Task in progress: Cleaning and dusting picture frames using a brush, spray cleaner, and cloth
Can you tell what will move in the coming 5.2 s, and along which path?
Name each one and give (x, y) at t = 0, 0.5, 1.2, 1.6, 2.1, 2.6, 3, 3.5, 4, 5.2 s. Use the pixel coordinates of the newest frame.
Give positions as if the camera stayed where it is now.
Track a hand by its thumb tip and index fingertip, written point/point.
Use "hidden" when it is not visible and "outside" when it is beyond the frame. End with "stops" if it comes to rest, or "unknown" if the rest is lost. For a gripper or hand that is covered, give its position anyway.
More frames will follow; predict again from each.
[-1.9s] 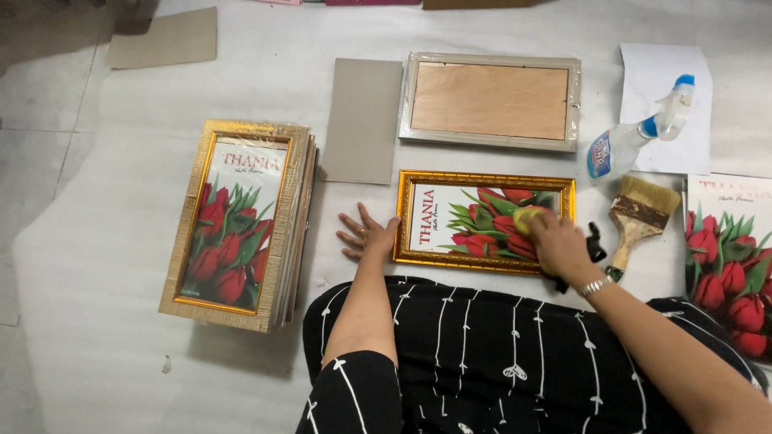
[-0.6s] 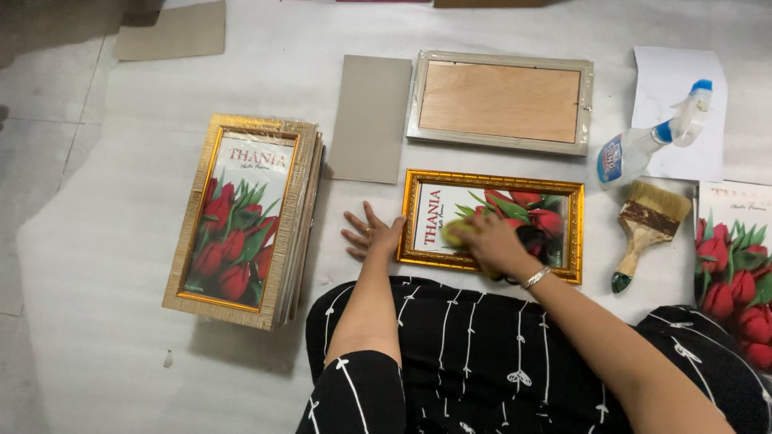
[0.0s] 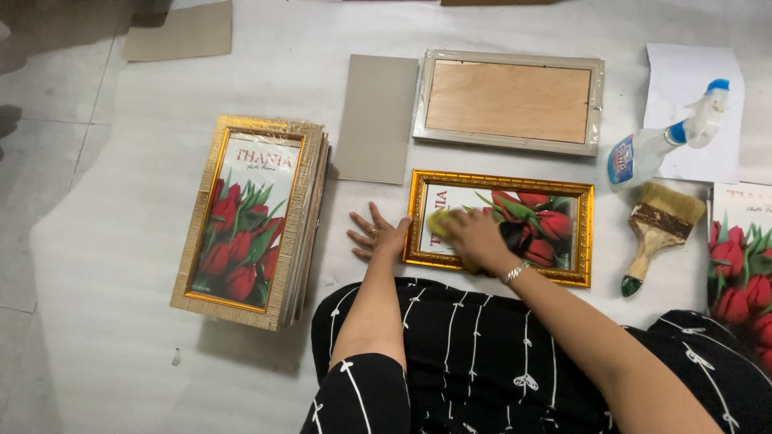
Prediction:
yellow and black cleaning cloth: (451, 228) (460, 206) (440, 207) (535, 225) (481, 222) (492, 236) (522, 241) (452, 241) (521, 255) (478, 257)
right hand: (451, 236)/(442, 222) (447, 208)/(443, 193) (435, 201)/(429, 188) (533, 218)/(536, 201) (478, 211)/(493, 193) (489, 235)/(491, 218) (520, 231)/(536, 218) (451, 235)/(448, 224) (512, 247)/(518, 233) (470, 249)/(463, 249)

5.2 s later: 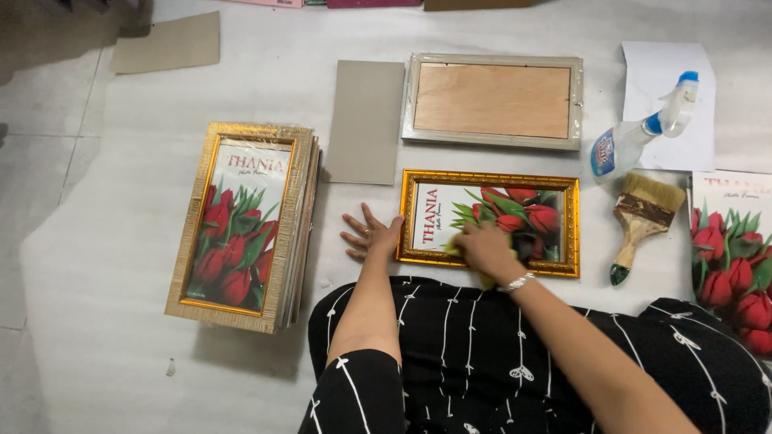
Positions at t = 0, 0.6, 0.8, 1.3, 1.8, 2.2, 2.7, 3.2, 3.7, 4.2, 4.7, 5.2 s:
yellow and black cleaning cloth: (473, 253) (551, 257) (560, 257) (433, 239) (530, 228) (417, 222) (496, 223) (538, 240) (542, 224) (510, 229) (452, 246) (437, 246)
right hand: (465, 245)/(457, 246) (542, 251)/(528, 247) (550, 251)/(537, 247) (431, 235)/(426, 231) (524, 215)/(536, 198) (414, 212)/(416, 191) (491, 207)/(493, 194) (544, 222)/(550, 214) (549, 206)/(547, 195) (512, 225)/(500, 215) (451, 247)/(441, 241) (442, 248)/(426, 239)

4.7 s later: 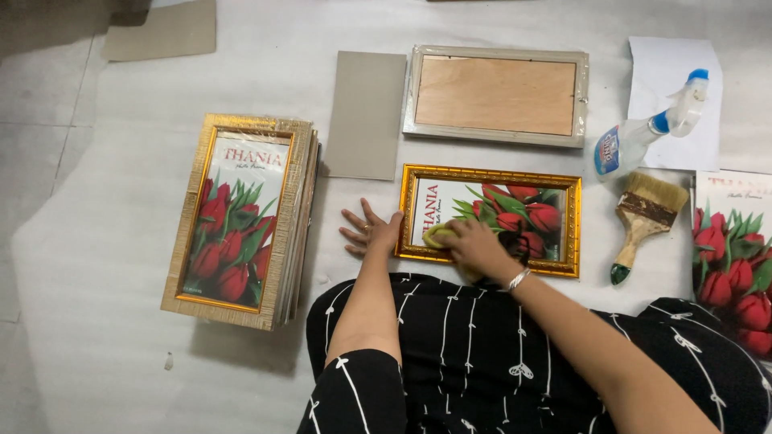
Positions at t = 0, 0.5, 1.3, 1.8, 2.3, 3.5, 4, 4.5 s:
yellow and black cleaning cloth: (455, 244) (440, 244) (439, 237) (466, 218) (508, 222) (433, 235) (554, 257) (443, 243)
right hand: (453, 245)/(444, 238) (444, 245)/(428, 236) (434, 232)/(424, 226) (463, 205)/(462, 188) (504, 208)/(528, 191) (431, 227)/(426, 210) (544, 247)/(536, 237) (431, 239)/(428, 236)

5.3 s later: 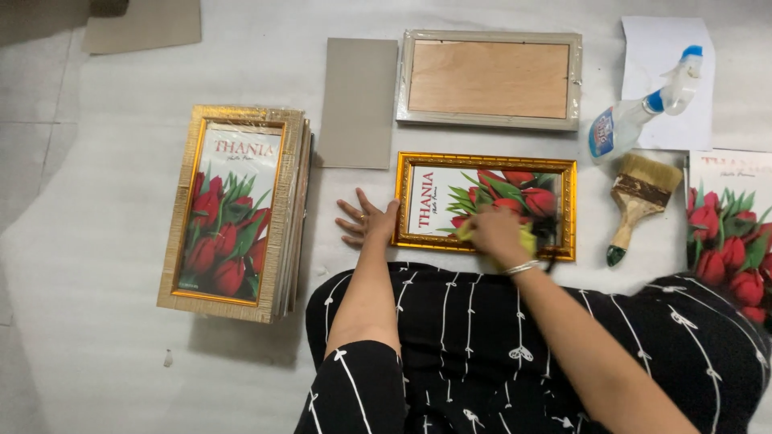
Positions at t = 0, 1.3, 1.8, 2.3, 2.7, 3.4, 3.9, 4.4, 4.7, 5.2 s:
yellow and black cleaning cloth: (507, 239) (422, 211) (538, 214) (438, 204) (424, 227) (433, 229) (415, 205) (402, 202) (410, 196) (422, 197)
left hand: (395, 201)/(356, 190) (393, 201)/(355, 191) (395, 202)/(355, 190) (396, 202)/(357, 192) (396, 202)/(359, 191) (456, 228)/(434, 210) (436, 205)/(428, 183) (420, 206)/(425, 181) (430, 197)/(435, 176) (436, 202)/(456, 188)
right hand: (472, 230)/(472, 227) (422, 197)/(420, 179) (543, 198)/(563, 179) (443, 198)/(445, 175) (418, 219)/(413, 200) (528, 246)/(531, 227) (550, 216)/(572, 192) (554, 211)/(569, 189) (557, 212)/(570, 188) (558, 213)/(564, 187)

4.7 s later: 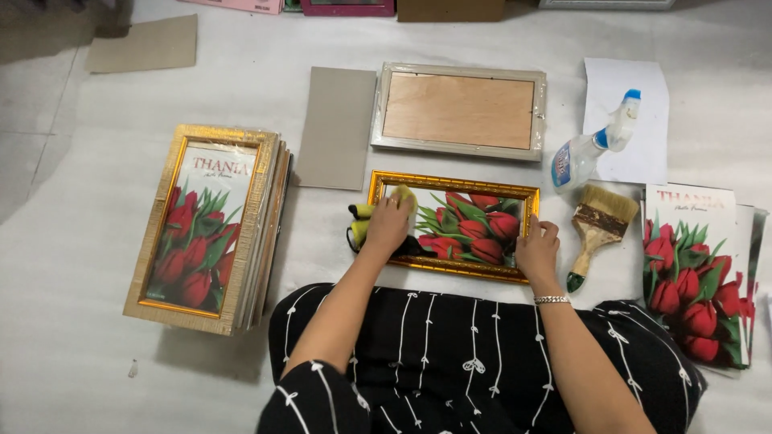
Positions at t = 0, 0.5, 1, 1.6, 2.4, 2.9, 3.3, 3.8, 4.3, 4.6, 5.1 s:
yellow and black cleaning cloth: (382, 218) (392, 220) (418, 248) (441, 246) (467, 228) (470, 249) (478, 226) (472, 223) (467, 252) (472, 222) (464, 251)
left hand: (402, 220)/(407, 200) (406, 225)/(424, 213) (429, 264)/(447, 252) (454, 264)/(474, 252) (478, 241)/(495, 229) (487, 268)/(506, 259) (500, 238)/(517, 220) (492, 236)/(509, 222) (491, 271)/(504, 263) (493, 235)/(508, 221) (485, 268)/(501, 262)

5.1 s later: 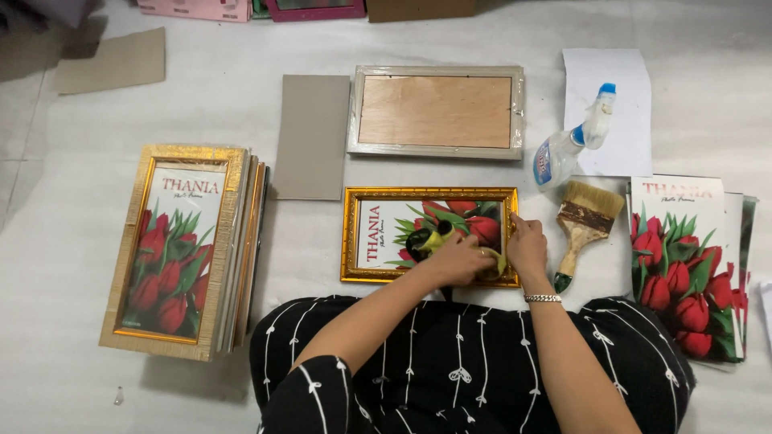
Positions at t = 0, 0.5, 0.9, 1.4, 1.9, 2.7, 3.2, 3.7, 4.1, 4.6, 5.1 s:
yellow and black cleaning cloth: (451, 248) (455, 247) (411, 219) (400, 226) (389, 251) (366, 248) (358, 249) (357, 220) (354, 266) (361, 224) (476, 223)
left hand: (473, 265)/(489, 258) (469, 260)/(487, 250) (432, 228)/(445, 205) (411, 236)/(431, 226) (392, 259)/(412, 253) (380, 250)/(396, 238) (376, 250)/(384, 236) (374, 212)/(372, 198) (370, 261)/(370, 247) (379, 216)/(371, 197) (501, 222)/(503, 200)

